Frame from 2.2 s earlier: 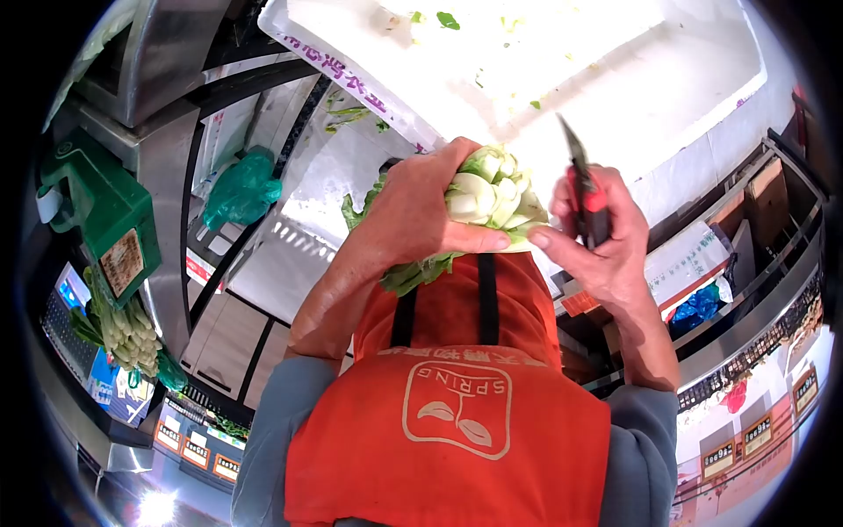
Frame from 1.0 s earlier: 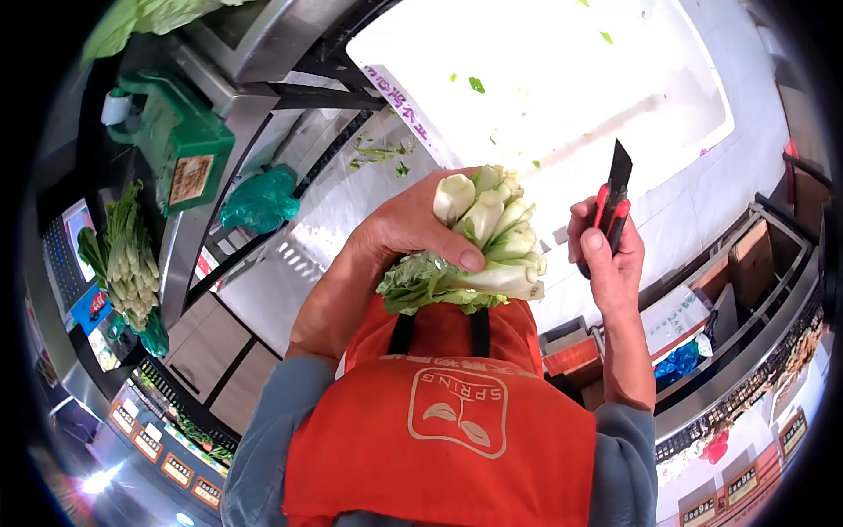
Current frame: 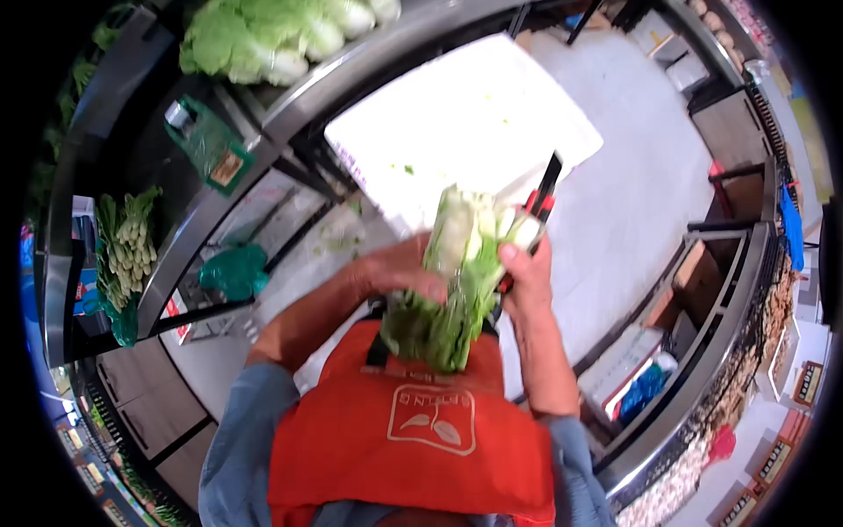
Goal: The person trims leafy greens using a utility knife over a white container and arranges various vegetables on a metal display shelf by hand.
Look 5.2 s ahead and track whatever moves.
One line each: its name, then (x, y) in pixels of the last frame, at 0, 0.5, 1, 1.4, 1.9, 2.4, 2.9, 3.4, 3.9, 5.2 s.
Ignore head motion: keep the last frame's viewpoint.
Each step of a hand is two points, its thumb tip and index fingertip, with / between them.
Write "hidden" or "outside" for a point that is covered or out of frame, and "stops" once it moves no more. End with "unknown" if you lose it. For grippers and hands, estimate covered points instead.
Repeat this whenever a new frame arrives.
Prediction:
red and black utility knife: (539, 206) (707, 233) (683, 176) (678, 152) (678, 98) (638, 41) (608, 15) (603, 9) (599, 10) (618, 48)
bunch of bok choy: (454, 277) (608, 253) (604, 88) (612, 26) outside outside outside outside outside outside
left hand: (448, 300)/(478, 245) (642, 258)/(631, 229) (592, 45)/(601, 55) outside/(607, 9) outside outside outside outside outside (610, 127)/(611, 133)
right hand: (501, 245)/(505, 210) (704, 239)/(693, 226) (682, 164)/(675, 168) (675, 146)/(674, 150) (674, 95)/(673, 98) (635, 39)/(635, 44) (605, 15)/(605, 21) (600, 9)/(601, 16) (596, 9)/(597, 17) (622, 53)/(623, 55)

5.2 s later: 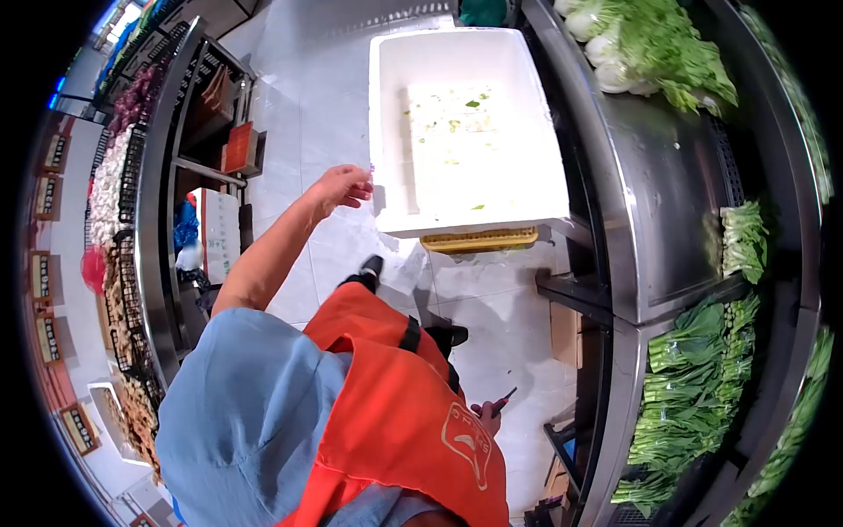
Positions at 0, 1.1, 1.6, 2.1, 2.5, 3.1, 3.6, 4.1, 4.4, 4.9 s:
red and black utility knife: (499, 404) (338, 19) outside outside outside outside outside outside outside outside
left hand: (369, 172)/(365, 180) (240, 108)/(240, 113) (276, 28)/(274, 32) outside outside outside outside outside outside outside
right hand: (489, 401)/(487, 405) (323, 23)/(332, 25) outside outside outside outside outside outside outside outside

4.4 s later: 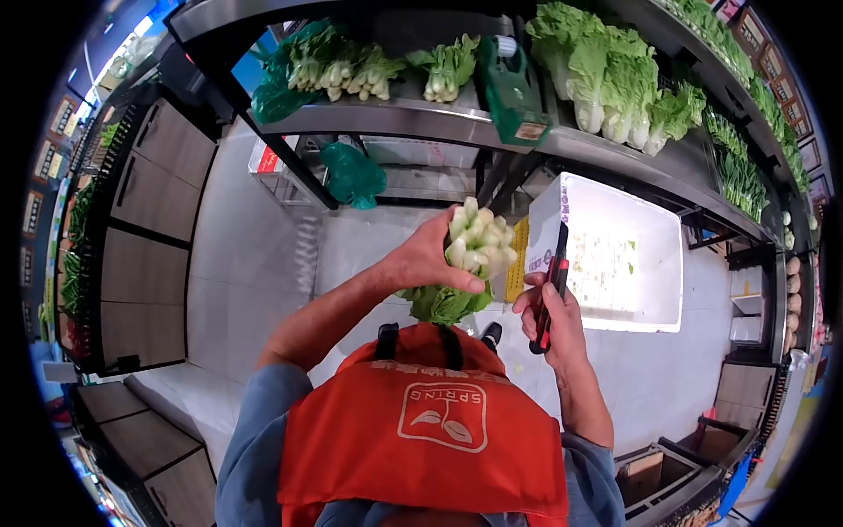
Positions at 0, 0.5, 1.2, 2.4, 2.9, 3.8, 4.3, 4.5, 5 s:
red and black utility knife: (553, 283) (675, 301) (664, 293) (654, 291) (653, 294) (653, 298) (637, 297) (639, 305) (640, 297)
bunch of bok choy: (468, 257) (656, 273) (651, 268) (654, 258) (650, 265) (646, 275) (637, 288) (633, 285) (624, 279)
left hand: (481, 289)/(485, 221) (649, 291)/(641, 245) (647, 284)/(641, 248) (651, 275)/(648, 255) (650, 279)/(644, 266) (645, 285)/(644, 280) (639, 302)/(639, 297) (636, 302)/(634, 289) (624, 303)/(628, 278)
right hand: (547, 280)/(529, 278) (668, 314)/(672, 291) (660, 304)/(667, 290) (652, 301)/(656, 286) (655, 300)/(650, 292) (653, 304)/(648, 298) (639, 306)/(638, 302) (640, 310)/(635, 309) (643, 302)/(639, 300)

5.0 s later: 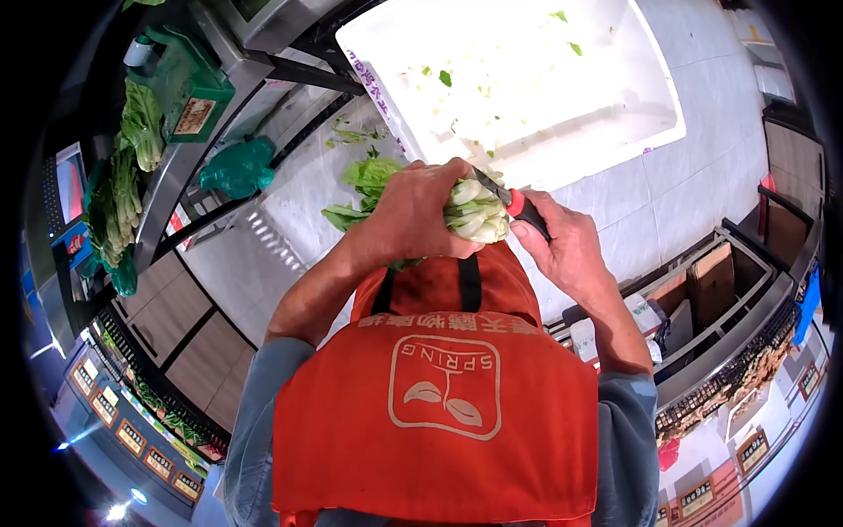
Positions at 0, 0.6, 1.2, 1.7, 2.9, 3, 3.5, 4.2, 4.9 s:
red and black utility knife: (514, 202) (506, 187) (543, 154) (488, 188) (491, 173) (497, 176) (494, 189) (524, 170) (560, 166)
bunch of bok choy: (441, 206) (417, 177) (412, 175) (408, 176) (413, 174) (413, 176) (427, 173) (439, 175) (476, 198)
left hand: (472, 238)/(467, 178) (464, 205)/(466, 152) (451, 199)/(458, 147) (463, 186)/(445, 146) (467, 185)/(448, 146) (467, 187)/(450, 149) (472, 184)/(445, 145) (473, 192)/(450, 146) (492, 238)/(510, 172)
right hand: (514, 223)/(523, 200) (506, 206)/(515, 197) (523, 168)/(518, 167) (488, 210)/(499, 198) (488, 190)/(505, 192) (495, 190)/(509, 195) (494, 204)/(503, 198) (522, 179)/(519, 189) (543, 191)/(536, 173)

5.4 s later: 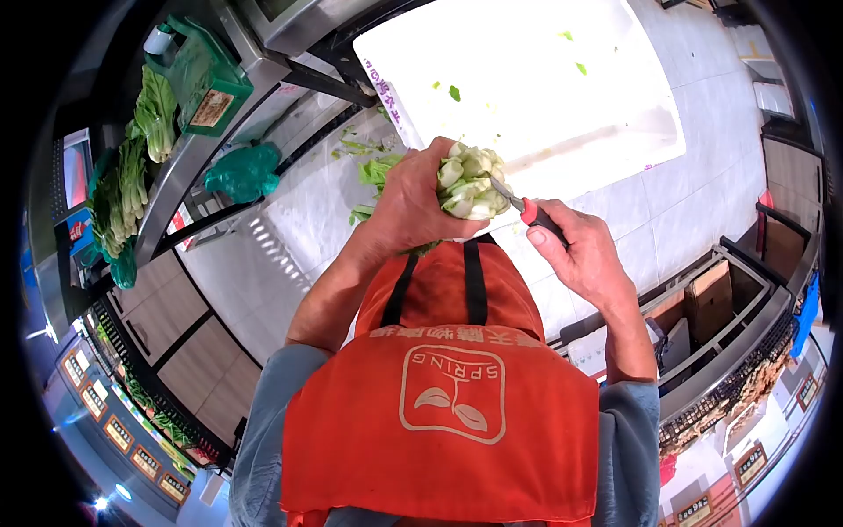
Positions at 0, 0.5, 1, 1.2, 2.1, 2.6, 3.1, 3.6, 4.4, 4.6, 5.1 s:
red and black utility knife: (528, 211) (498, 200) (512, 188) (505, 188) (539, 234) (603, 226) (777, 196) (770, 188) (776, 114) (769, 85) (731, 10)
bunch of bok choy: (454, 187) (431, 192) (437, 182) (445, 182) (453, 217) (522, 168) (745, 146) (720, 48) hidden hidden hidden
left hand: (477, 221)/(464, 157) (456, 219)/(432, 158) (458, 205)/(441, 151) (468, 205)/(454, 152) (509, 282)/(523, 223) (551, 297)/(599, 241) (779, 192)/(754, 162) (762, 65)/(750, 53) unknown
right hand: (529, 229)/(536, 212) (493, 216)/(509, 199) (512, 200)/(516, 188) (504, 206)/(513, 188) (536, 228)/(512, 236) (600, 225)/(567, 225) (769, 227)/(765, 177) (776, 173)/(763, 174) (773, 103)/(773, 108) (766, 80)/(765, 82) (728, 7)/(726, 10)

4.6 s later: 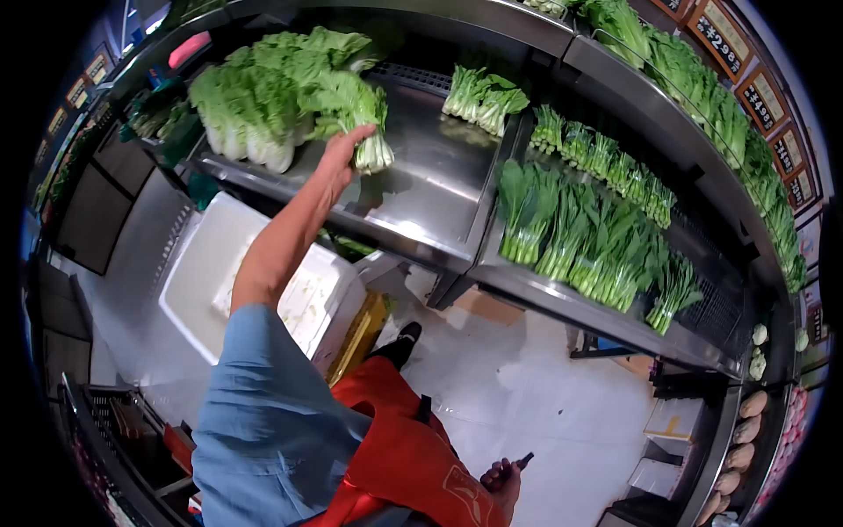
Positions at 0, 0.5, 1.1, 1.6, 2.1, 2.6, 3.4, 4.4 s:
red and black utility knife: (511, 470) (523, 368) (524, 341) (522, 359) (544, 400) (454, 228) (391, 176) hidden
bunch of bok choy: (358, 121) (440, 85) (444, 89) (434, 71) (433, 72) (433, 72) (433, 72) hidden
left hand: (372, 128)/(372, 127) (454, 82)/(441, 70) (453, 86)/(438, 77) (434, 100)/(411, 79) (342, 219)/(331, 217) (287, 146)/(255, 139) (295, 134)/(266, 127) (294, 137)/(270, 142)
right hand: (514, 464)/(505, 465) (522, 363)/(514, 365) (517, 338)/(512, 344) (511, 359)/(509, 363) (528, 405)/(525, 405) (446, 240)/(453, 225) (402, 190)/(406, 171) (449, 50)/(456, 53)

